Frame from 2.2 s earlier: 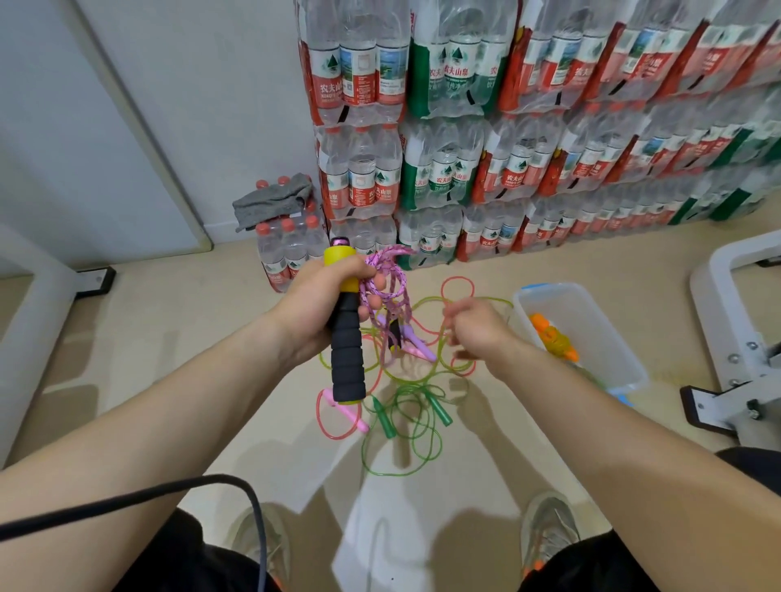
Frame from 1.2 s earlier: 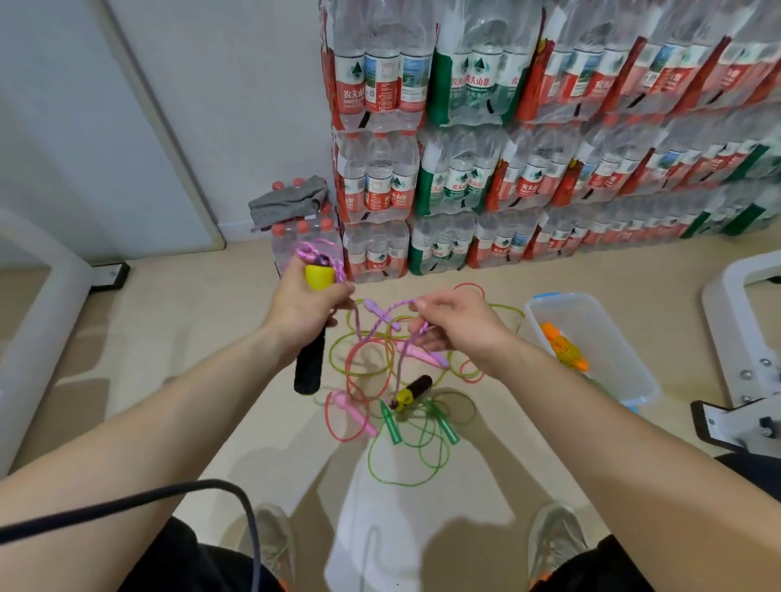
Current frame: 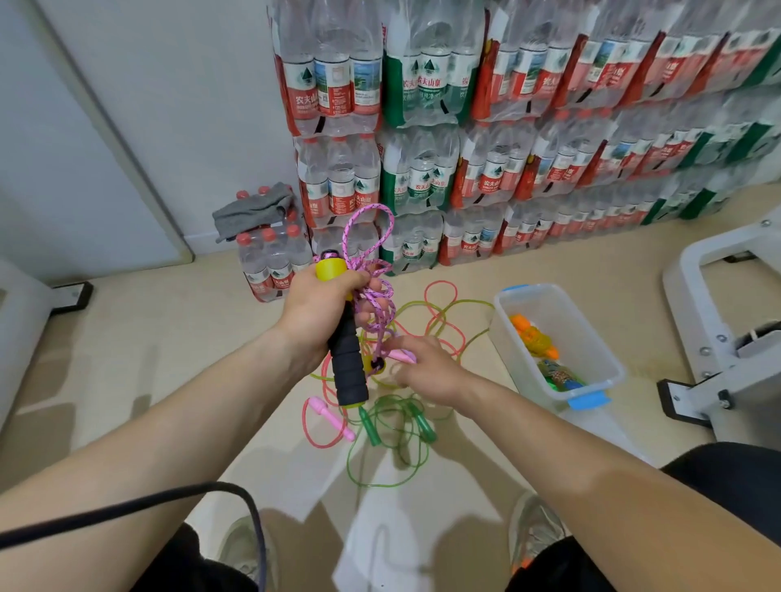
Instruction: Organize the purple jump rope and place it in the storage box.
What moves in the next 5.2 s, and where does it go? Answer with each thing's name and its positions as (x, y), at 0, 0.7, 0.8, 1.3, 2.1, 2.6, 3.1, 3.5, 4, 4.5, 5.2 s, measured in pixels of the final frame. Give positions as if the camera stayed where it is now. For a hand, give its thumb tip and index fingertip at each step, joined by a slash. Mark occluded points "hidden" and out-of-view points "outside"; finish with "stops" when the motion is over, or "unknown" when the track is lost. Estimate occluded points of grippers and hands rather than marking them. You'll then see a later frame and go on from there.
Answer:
purple jump rope with black and yellow handles: (356, 308) (358, 317) (353, 315) (364, 331) (394, 360) (382, 365) (381, 364) (402, 357) (396, 377) (393, 392) (390, 396)
left hand: (366, 279)/(369, 282) (368, 278)/(374, 282) (361, 277)/(367, 281) (352, 328)/(325, 334) (420, 345)/(423, 341) (411, 347)/(423, 332) (388, 361)/(388, 349) (408, 345)/(406, 303) (399, 352)/(402, 339) (403, 365)/(417, 352) (401, 340)/(407, 361)
right hand: (394, 381)/(375, 354) (378, 350)/(393, 378) (390, 352)/(396, 375) (432, 322)/(440, 352) (452, 281)/(438, 302) (417, 282)/(393, 325) (409, 299)/(407, 315) (395, 306)/(393, 320) (399, 318)/(396, 309) (403, 327)/(395, 306) (409, 304)/(416, 309)

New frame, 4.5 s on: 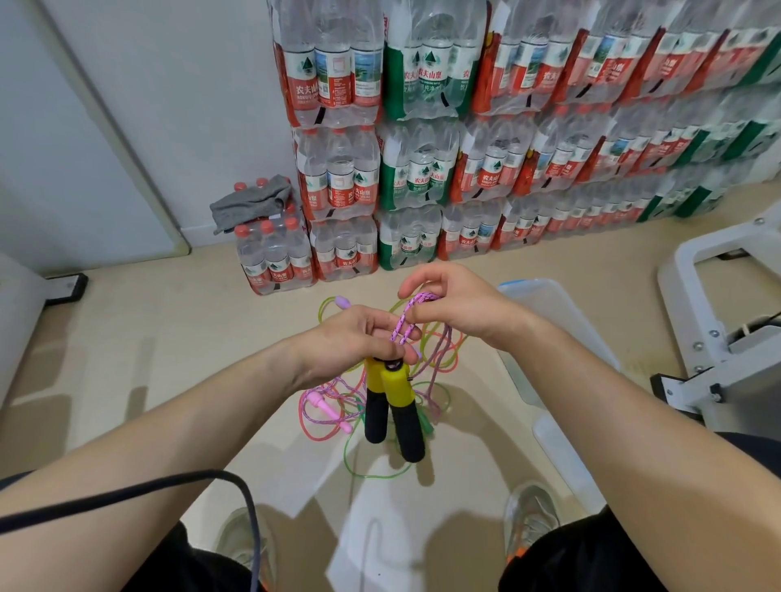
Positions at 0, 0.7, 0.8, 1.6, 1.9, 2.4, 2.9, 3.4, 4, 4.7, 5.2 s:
purple jump rope with black and yellow handles: (393, 381) (390, 385) (386, 372) (357, 360) (347, 345) (334, 330) (355, 309) (352, 326) (360, 344) (364, 360) (373, 365)
left hand: (403, 354)/(417, 342) (402, 329)/(408, 350) (395, 313)/(404, 330) (365, 290)/(377, 290) (336, 284)/(346, 286) (311, 268)/(314, 274) (352, 260)/(326, 274) (351, 293)/(356, 266) (367, 328)/(382, 274) (374, 355)/(388, 317) (399, 334)/(384, 322)
right hand: (404, 317)/(396, 296) (410, 295)/(417, 299) (410, 291)/(418, 309) (378, 323)/(390, 353) (381, 331)/(379, 359) (347, 363)/(349, 372) (344, 375)/(342, 316) (395, 339)/(399, 355) (395, 320)/(387, 339) (397, 302)/(404, 317) (403, 311)/(386, 307)

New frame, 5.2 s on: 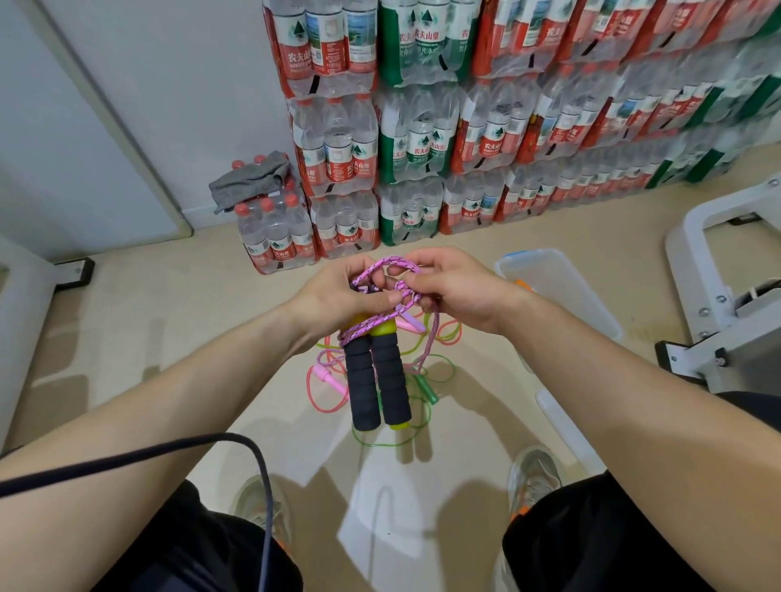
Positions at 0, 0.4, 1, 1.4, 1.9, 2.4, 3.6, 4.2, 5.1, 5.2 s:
purple jump rope with black and yellow handles: (375, 333) (372, 334) (376, 328) (372, 329) (366, 334) (365, 335) (335, 300) (310, 289) (289, 304) (293, 310)
left hand: (399, 302)/(385, 291) (392, 313)/(388, 287) (382, 283)/(380, 254) (384, 291)/(383, 264) (384, 301)/(382, 281) (376, 309)/(375, 293) (307, 265)/(312, 256) (275, 253)/(281, 239) (246, 271)/(249, 255) (268, 267)/(263, 254)
right hand: (403, 280)/(385, 275) (405, 289)/(397, 280) (411, 290)/(392, 277) (388, 293)/(390, 276) (401, 287)/(403, 287) (396, 299)/(410, 318) (407, 289)/(413, 295) (429, 263)/(439, 290) (467, 333)/(478, 328) (457, 352)/(469, 326)

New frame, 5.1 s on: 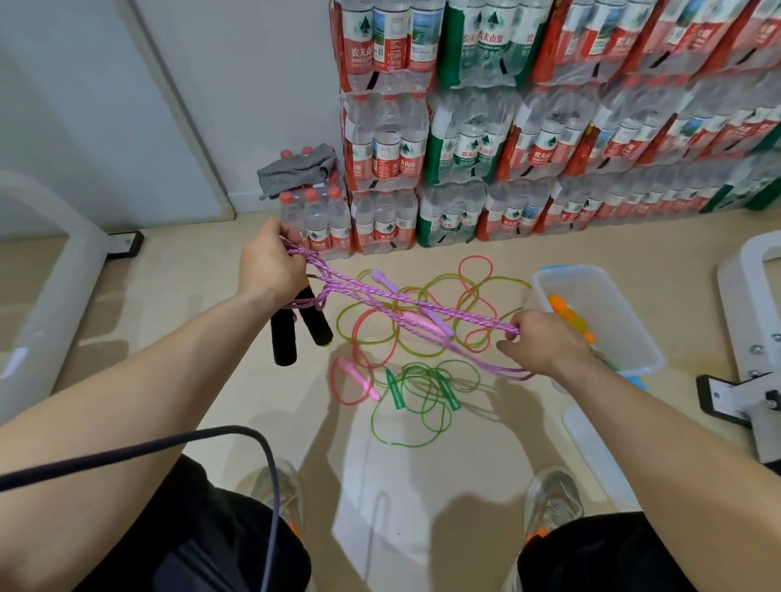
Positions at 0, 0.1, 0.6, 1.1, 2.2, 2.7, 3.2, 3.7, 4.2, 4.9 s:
purple jump rope with black and yellow handles: (330, 293) (333, 299) (387, 324) (384, 323) (390, 335) (380, 320) (393, 321) (385, 310) (406, 312) (405, 305)
left hand: (293, 256)/(297, 242) (314, 255)/(311, 241) (389, 267)/(382, 253) (384, 269)/(375, 257) (395, 286)/(391, 274) (377, 264)/(370, 254) (393, 272)/(388, 259) (365, 254)/(365, 239) (408, 263)/(415, 239) (402, 261)/(402, 244)
right hand: (503, 342)/(514, 338) (491, 360)/(505, 335) (420, 315)/(421, 293) (431, 306)/(423, 304) (423, 317)/(413, 311) (481, 351)/(479, 339) (441, 282)/(441, 314) (390, 306)/(391, 328) (454, 266)/(458, 302) (453, 242)/(427, 285)

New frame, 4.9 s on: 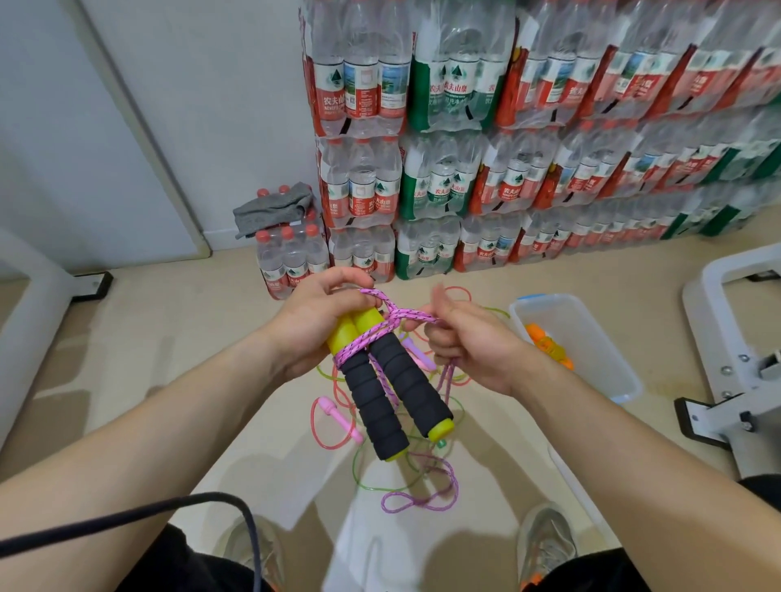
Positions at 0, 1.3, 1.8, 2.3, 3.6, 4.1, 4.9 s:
purple jump rope with black and yellow handles: (381, 352) (383, 363) (379, 338) (379, 313) (399, 342) (407, 366) (408, 313)
left hand: (376, 306)/(375, 289) (391, 309)/(392, 296) (366, 282)/(372, 272) (346, 255)/(351, 248) (387, 277)/(384, 266) (406, 365)/(407, 330) (406, 317)/(395, 287)
right hand: (426, 287)/(403, 330) (410, 320)/(417, 344) (410, 309)/(407, 331) (372, 350)/(369, 381) (401, 317)/(392, 317) (395, 350)/(395, 348) (412, 337)/(419, 347)

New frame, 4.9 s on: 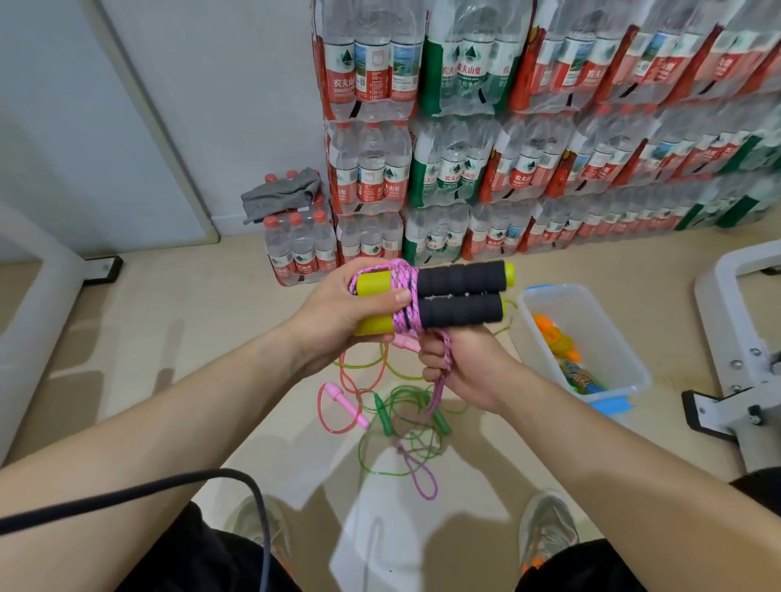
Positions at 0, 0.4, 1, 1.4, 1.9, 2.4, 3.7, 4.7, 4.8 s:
purple jump rope with black and yellow handles: (417, 299) (370, 264) (415, 310) (432, 343) (413, 290) (367, 254) (426, 302) (393, 279) (397, 286)
left hand: (416, 303)/(405, 273) (370, 262)/(342, 249) (415, 317)/(397, 275) (427, 345)/(427, 301) (403, 286)/(398, 266) (356, 244)/(332, 242) (406, 294)/(413, 267) (380, 267)/(360, 254) (389, 274)/(366, 256)
right hand: (421, 324)/(428, 333) (409, 316)/(404, 355) (429, 285)/(431, 293) (441, 299)/(458, 311) (431, 316)/(435, 327) (424, 317)/(416, 348) (446, 296)/(427, 301) (432, 305)/(454, 337) (434, 309)/(443, 328)

